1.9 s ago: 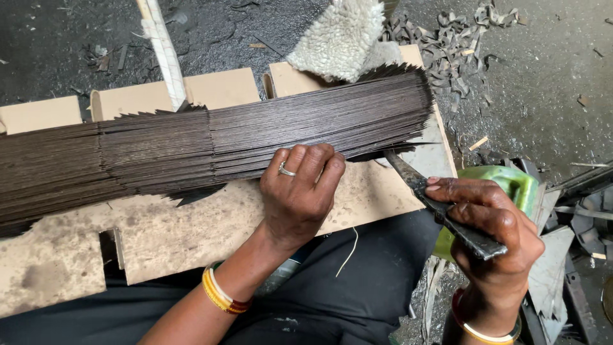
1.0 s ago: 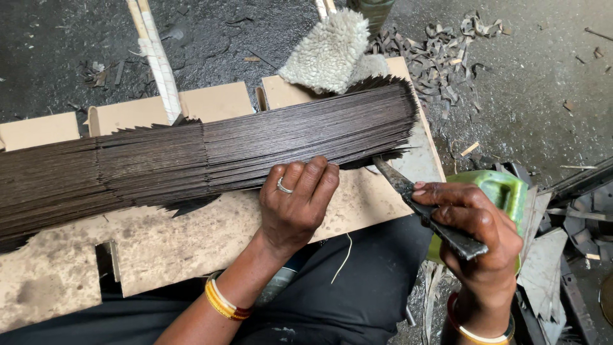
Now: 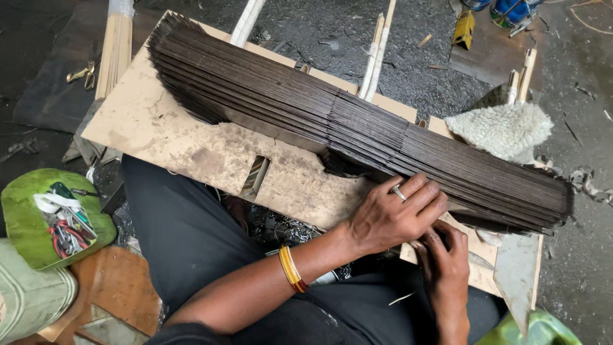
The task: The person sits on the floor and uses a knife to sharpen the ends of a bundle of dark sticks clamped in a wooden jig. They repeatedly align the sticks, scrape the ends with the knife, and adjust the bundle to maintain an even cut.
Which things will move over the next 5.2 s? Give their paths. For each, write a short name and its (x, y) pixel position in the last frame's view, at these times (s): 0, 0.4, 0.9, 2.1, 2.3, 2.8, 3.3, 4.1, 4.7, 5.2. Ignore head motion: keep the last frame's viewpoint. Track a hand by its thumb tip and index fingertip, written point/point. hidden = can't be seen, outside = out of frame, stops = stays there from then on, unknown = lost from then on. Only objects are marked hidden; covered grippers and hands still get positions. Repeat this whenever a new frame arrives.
pointed grey metal sheet: (517, 273) (517, 273) (517, 273) (517, 273) (517, 273) (517, 273) (517, 273) (566, 272) (531, 230) hidden
left hand: (433, 212)/(439, 194) (393, 186)/(396, 170) (390, 185)/(385, 181) (376, 182)/(372, 179) (370, 181)/(372, 178) (361, 174)/(367, 173) (371, 202)/(394, 188) (403, 226)/(424, 207) (405, 233)/(428, 217) (370, 190)/(384, 177)
right hand: (415, 244)/(424, 226) (519, 238)/(520, 226) (516, 238)/(518, 232) (501, 242)/(506, 238) (495, 230)/(505, 235) (487, 232)/(496, 223) (495, 265)/(563, 275) outside (564, 254)/(537, 221) (476, 217)/(475, 204)

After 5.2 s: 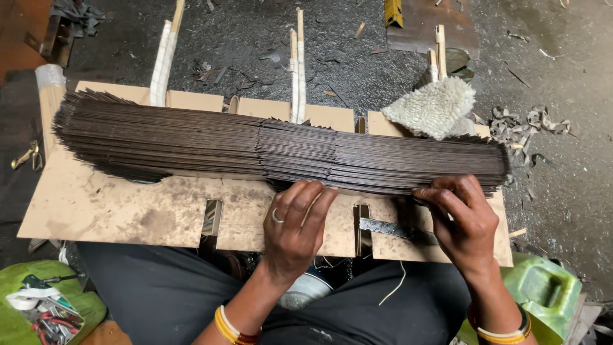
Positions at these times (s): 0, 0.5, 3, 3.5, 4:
olive-grey metal sheet: hidden hidden outside outside (90, 315)
left hand: (324, 204)/(331, 190) (345, 201)/(347, 185) outside outside (80, 344)/(65, 303)

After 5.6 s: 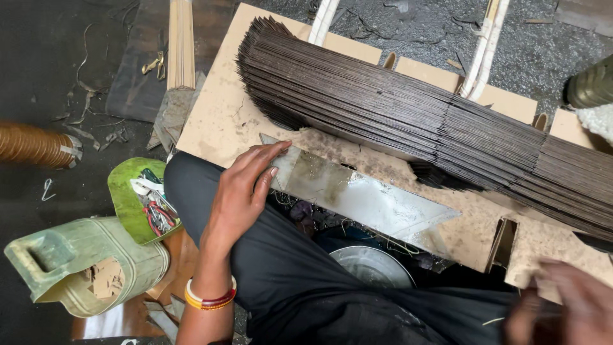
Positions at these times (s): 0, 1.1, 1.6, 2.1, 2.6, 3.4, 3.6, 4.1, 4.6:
olive-grey metal sheet: hidden (346, 185) (354, 189) outside outside outside stops
rust-spotted trapezoid metal sheet: (359, 194) hidden hidden (324, 184) (324, 184) (346, 195) (348, 196) (352, 196) (313, 201)
notched silver metal sheet: hidden hidden (285, 170) hidden hidden hidden hidden hidden (382, 189)
left hand: (274, 171)/(282, 143) (285, 169)/(288, 142) (269, 171)/(270, 146) unknown

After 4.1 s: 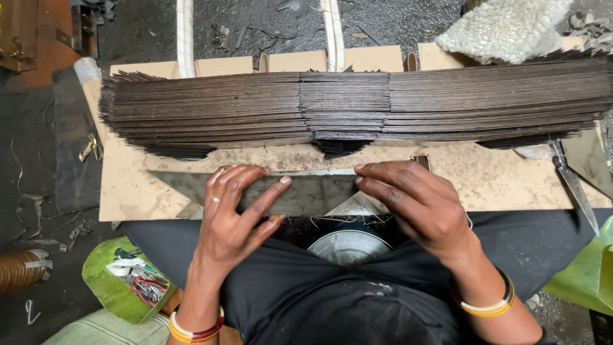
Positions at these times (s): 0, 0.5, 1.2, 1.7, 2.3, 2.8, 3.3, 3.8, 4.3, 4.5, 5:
knife with dark taped handle: (571, 185) (573, 174) (577, 161) (572, 167) (562, 178) (562, 178) (562, 178) (569, 169) (572, 169) (555, 174) (539, 197)
rust-spotted trapezoid metal sheet: (283, 194) (258, 214) (265, 221) (273, 216) (273, 203) (288, 197) (273, 234) (267, 220) (258, 222) (255, 224) (252, 222)
plain grey trapezoid metal sheet: hidden (262, 206) (261, 210) (244, 217) (274, 204) (262, 192) (251, 181) stops
left hand: (283, 217)/(284, 183) (306, 223)/(311, 217) (303, 234)/(309, 226) (291, 222)/(304, 216) (273, 206)/(297, 175) (274, 200)/(300, 174) (273, 237)/(276, 222) (272, 219)/(279, 206) (276, 221)/(284, 203) (272, 216)/(287, 205) (273, 214)/(285, 203)
right hand: (380, 198)/(369, 179) (556, 181)/(572, 170) (563, 180)/(583, 167) unknown

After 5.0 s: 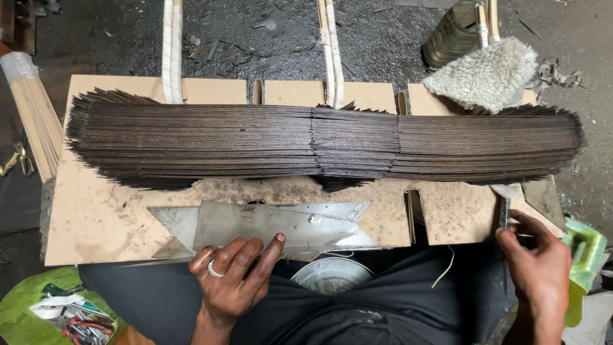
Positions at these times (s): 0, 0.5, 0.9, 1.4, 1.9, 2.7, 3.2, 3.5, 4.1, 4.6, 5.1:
knife with dark taped handle: (504, 230) (536, 261) (499, 234) (463, 220) (405, 247) (434, 230) (443, 238) (450, 233) (449, 245) (444, 230) (436, 243)
rust-spotted trapezoid metal sheet: (235, 256) (239, 256) (231, 221) (99, 240) (125, 209) (532, 121) (546, 164) (552, 181) (525, 201) (526, 204) (477, 212)
left hand: (265, 251)/(280, 240) (267, 249)/(279, 239) (186, 262)/(170, 256) (120, 276)/(82, 284) (159, 263)/(122, 253) (404, 172)/(405, 151) (442, 188)/(460, 168) (445, 193)/(459, 175) (415, 191)/(437, 182) (412, 192)/(435, 181) (389, 190)/(412, 185)
right hand: (502, 233)/(517, 216) (543, 268)/(541, 252) (500, 238)/(512, 239) (456, 213)/(448, 202) (393, 239)/(389, 212) (425, 225)/(419, 213) (422, 227)/(420, 215) (424, 220)/(420, 207) (427, 230)/(421, 218) (422, 221)/(417, 207) (419, 234)/(414, 215)

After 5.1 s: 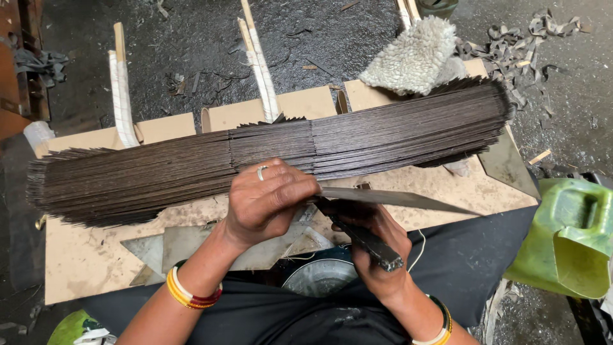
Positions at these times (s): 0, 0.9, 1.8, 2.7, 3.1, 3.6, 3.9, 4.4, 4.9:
knife with dark taped handle: (360, 235) (409, 219) (572, 205) outside (576, 216) (574, 217) (567, 217) (555, 208) (546, 217)
rust-spotted trapezoid metal sheet: (388, 198) (408, 174) (414, 168) (416, 174) (415, 176) hidden hidden hidden hidden
left hand: (308, 192)/(316, 185) (349, 188)/(364, 169) (364, 177)/(378, 168) (367, 177)/(377, 168) (371, 175)/(380, 168) stops
right hand: (360, 227)/(348, 209) (404, 217)/(399, 208) (566, 182)/(569, 192) (594, 187)/outside (569, 206)/(567, 206) (565, 184)/(553, 191) (556, 190)/(550, 193) (541, 176)/(529, 182) (526, 175)/(536, 187)

